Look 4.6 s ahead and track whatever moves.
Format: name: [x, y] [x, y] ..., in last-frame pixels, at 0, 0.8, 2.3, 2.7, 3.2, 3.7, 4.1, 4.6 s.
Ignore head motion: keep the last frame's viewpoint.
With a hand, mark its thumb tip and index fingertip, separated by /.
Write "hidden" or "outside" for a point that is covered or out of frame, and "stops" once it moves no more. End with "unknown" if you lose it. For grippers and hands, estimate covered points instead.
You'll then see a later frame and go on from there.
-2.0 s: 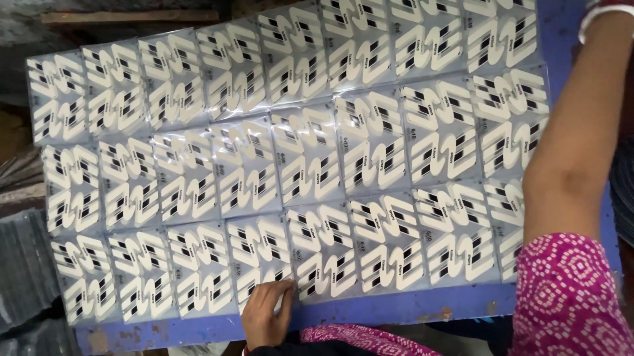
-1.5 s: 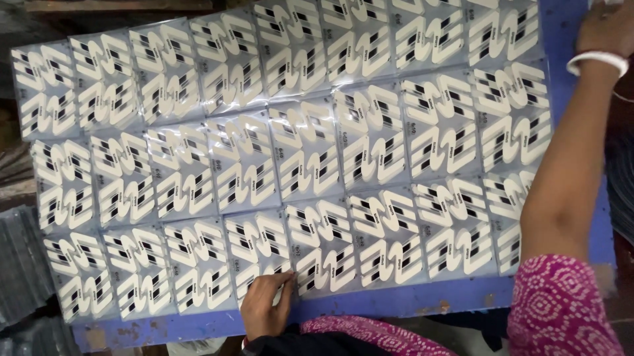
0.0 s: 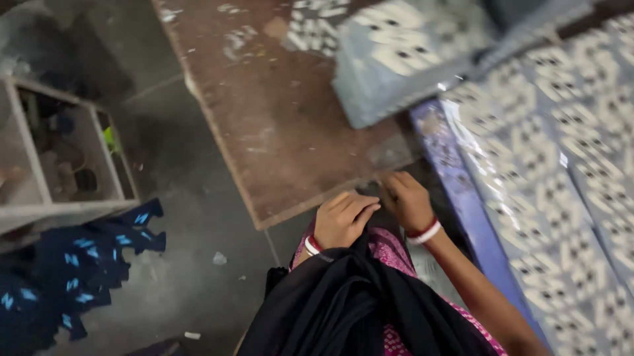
clear sheet with white and black logos: [317, 25] [283, 40] outside outside outside hidden hidden hidden
left hand: [376, 207]/[374, 201] [192, 148]/[183, 141] [422, 264]/[438, 258] [470, 319]/[483, 319] [484, 326]/[498, 327] [463, 311]/[468, 303] [364, 256]/[367, 245] [222, 191]/[220, 184]
right hand: [383, 186]/[379, 175] outside outside outside outside outside [419, 228]/[419, 224] [298, 58]/[295, 54]

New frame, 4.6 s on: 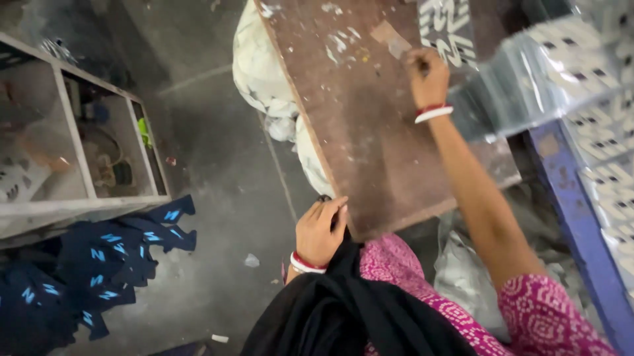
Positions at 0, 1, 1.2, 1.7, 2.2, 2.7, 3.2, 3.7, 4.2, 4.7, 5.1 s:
clear sheet with white and black logos: [446, 30] [393, 27] [384, 5] [435, 219] outside outside outside hidden hidden hidden hidden
left hand: [344, 207]/[344, 199] [295, 190]/[293, 177] [300, 193]/[302, 184] [408, 236]/[418, 227] [509, 333]/[527, 333] outside outside [491, 321]/[503, 313] [302, 233]/[301, 221] [192, 163]/[192, 155] [189, 81]/[190, 69]
right hand: [415, 60]/[412, 55] outside [431, 23]/[435, 18] [478, 251]/[479, 244] outside outside outside outside [409, 197]/[410, 189] [346, 106]/[344, 101] [397, 65]/[399, 57]

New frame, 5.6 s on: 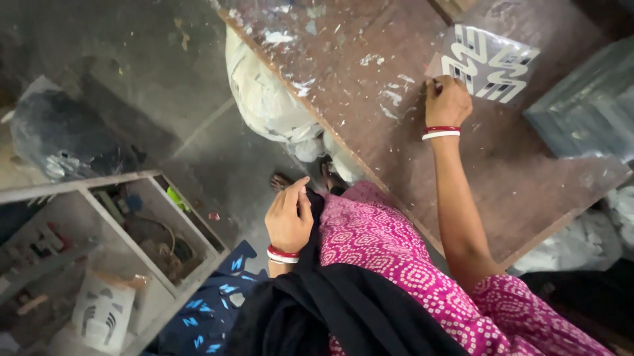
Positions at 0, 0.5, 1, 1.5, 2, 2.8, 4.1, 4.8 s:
clear sheet with white and black logos: [487, 64] [472, 111] [494, 167] [382, 160] [245, 206] [220, 206] [241, 218] [236, 247]
left hand: [304, 192]/[306, 179] [300, 194]/[303, 183] [317, 210]/[321, 201] [319, 225]/[322, 206] [258, 204]/[274, 196] [231, 201]/[242, 189] [274, 185]/[282, 169] [254, 226]/[261, 211]
right hand: [431, 80]/[439, 82] [442, 144]/[448, 146] [488, 210]/[496, 211] [403, 175]/[407, 169] [271, 204]/[270, 198] outside outside [317, 306]/[304, 303]

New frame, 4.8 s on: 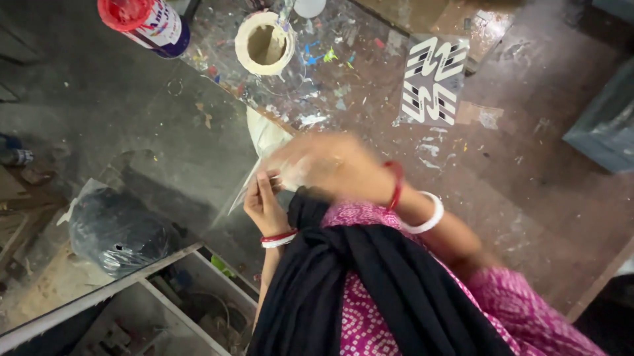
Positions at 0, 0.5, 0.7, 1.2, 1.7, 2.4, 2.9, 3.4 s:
clear sheet with white and black logos: [248, 184] [250, 152] [253, 144] [248, 122] [270, 106] [273, 75] [279, 88] [274, 112]
clear sheet with white and black logos: [433, 80] [433, 80] [433, 80] [431, 44] [472, 40] [258, 36] [266, 60] [287, 101]
left hand: [263, 176]/[269, 167] [255, 150]/[264, 142] [252, 150]/[261, 143] [242, 129]/[251, 123] [276, 100]/[281, 91] [298, 69]/[304, 63] [299, 77]/[305, 76] [262, 112]/[267, 109]
right hand: [309, 185]/[299, 187] [441, 21]/[427, 12] [428, 8]/[414, 5] [437, 13]/[432, 12] [482, 3]/outside [312, 61]/[307, 44] [302, 61]/[307, 42] [369, 53]/[371, 47]

